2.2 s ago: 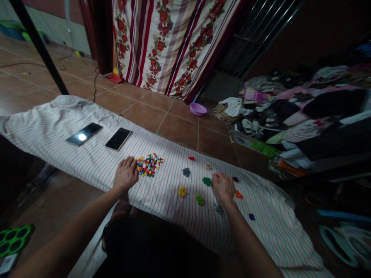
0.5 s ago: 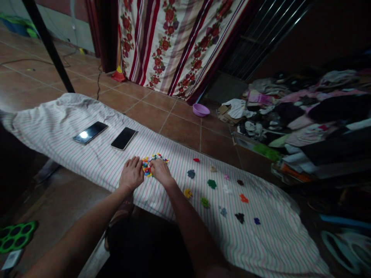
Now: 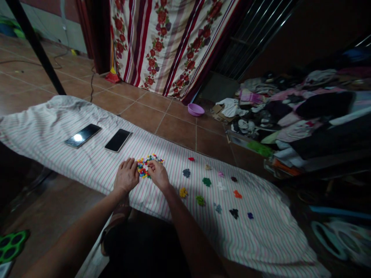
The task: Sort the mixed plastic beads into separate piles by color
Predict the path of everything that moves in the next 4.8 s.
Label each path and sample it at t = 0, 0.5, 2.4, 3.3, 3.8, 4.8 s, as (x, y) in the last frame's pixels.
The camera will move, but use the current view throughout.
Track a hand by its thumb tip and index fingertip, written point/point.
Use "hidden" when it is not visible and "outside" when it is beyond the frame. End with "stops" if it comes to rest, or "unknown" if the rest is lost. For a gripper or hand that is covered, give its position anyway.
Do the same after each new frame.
small brown bead: (148, 164) (152, 165) (236, 182) (235, 181) hidden hidden
right hand: (150, 169)/(145, 166) (153, 167)/(150, 165) (238, 186)/(234, 182) (238, 186)/(235, 183) (237, 188)/(232, 184) (186, 172)/(180, 170)

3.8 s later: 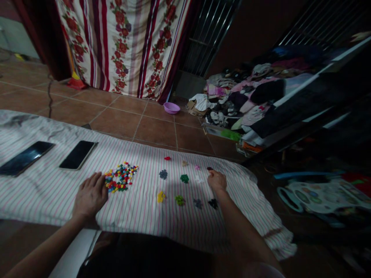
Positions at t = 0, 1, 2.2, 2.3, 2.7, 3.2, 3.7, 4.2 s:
small black bead: hidden hidden hidden hidden hidden (128, 171) (135, 170) (145, 176)
right hand: (212, 176)/(208, 173) (162, 173)/(156, 172) (128, 172)/(124, 171) (127, 171)/(124, 172) (127, 171)/(124, 172) (130, 172)/(128, 171) (137, 173)/(134, 171) (146, 177)/(144, 175)

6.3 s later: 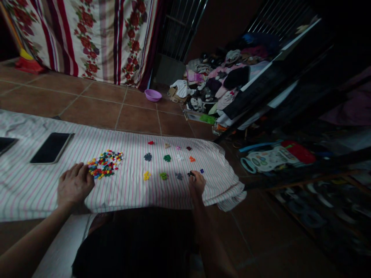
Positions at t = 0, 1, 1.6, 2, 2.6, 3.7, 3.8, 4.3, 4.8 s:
right hand: (193, 177)/(192, 173) (150, 166)/(147, 165) (119, 164)/(114, 163) (114, 161)/(110, 162) (113, 164)/(109, 164) (110, 164)/(107, 165) (109, 165)/(106, 166) (109, 162)/(108, 163) (110, 162)/(108, 161)

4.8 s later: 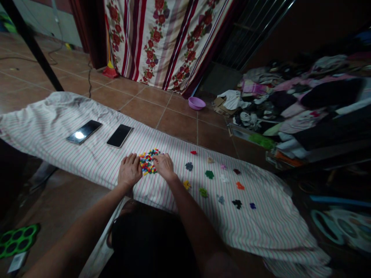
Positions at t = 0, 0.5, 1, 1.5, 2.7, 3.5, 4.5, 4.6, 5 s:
small black bead: hidden hidden (163, 162) (178, 173) (238, 208) (236, 202) hidden hidden hidden
right hand: (155, 160)/(152, 159) (158, 159)/(154, 159) (165, 165)/(161, 164) (179, 176)/(176, 173) (240, 213)/(238, 205) (235, 204)/(235, 198) (242, 201)/(237, 203) (241, 201)/(237, 204) (250, 204)/(245, 201)

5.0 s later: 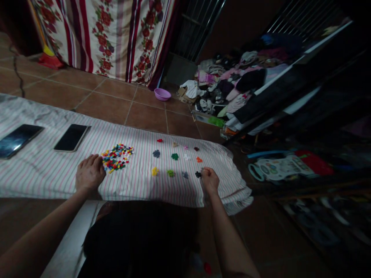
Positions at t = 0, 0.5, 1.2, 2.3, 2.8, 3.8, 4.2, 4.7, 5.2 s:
small black bead: hidden hidden hidden (126, 158) (134, 160) (197, 178) (198, 177) (199, 177) hidden
right hand: (205, 171)/(203, 169) (164, 161)/(161, 161) (127, 162)/(122, 162) (130, 163)/(126, 160) (134, 162)/(133, 161) (199, 181)/(197, 180) (199, 180)/(199, 177) (201, 181)/(200, 178) (192, 174)/(189, 173)

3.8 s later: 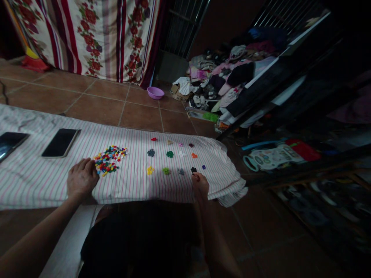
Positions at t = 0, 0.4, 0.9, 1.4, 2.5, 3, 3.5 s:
right hand: (195, 177)/(193, 175) (195, 176)/(195, 173) (197, 176)/(195, 174) (187, 171)/(185, 170) (114, 167)/(109, 165) (104, 168)/(104, 168) (106, 163)/(105, 164)

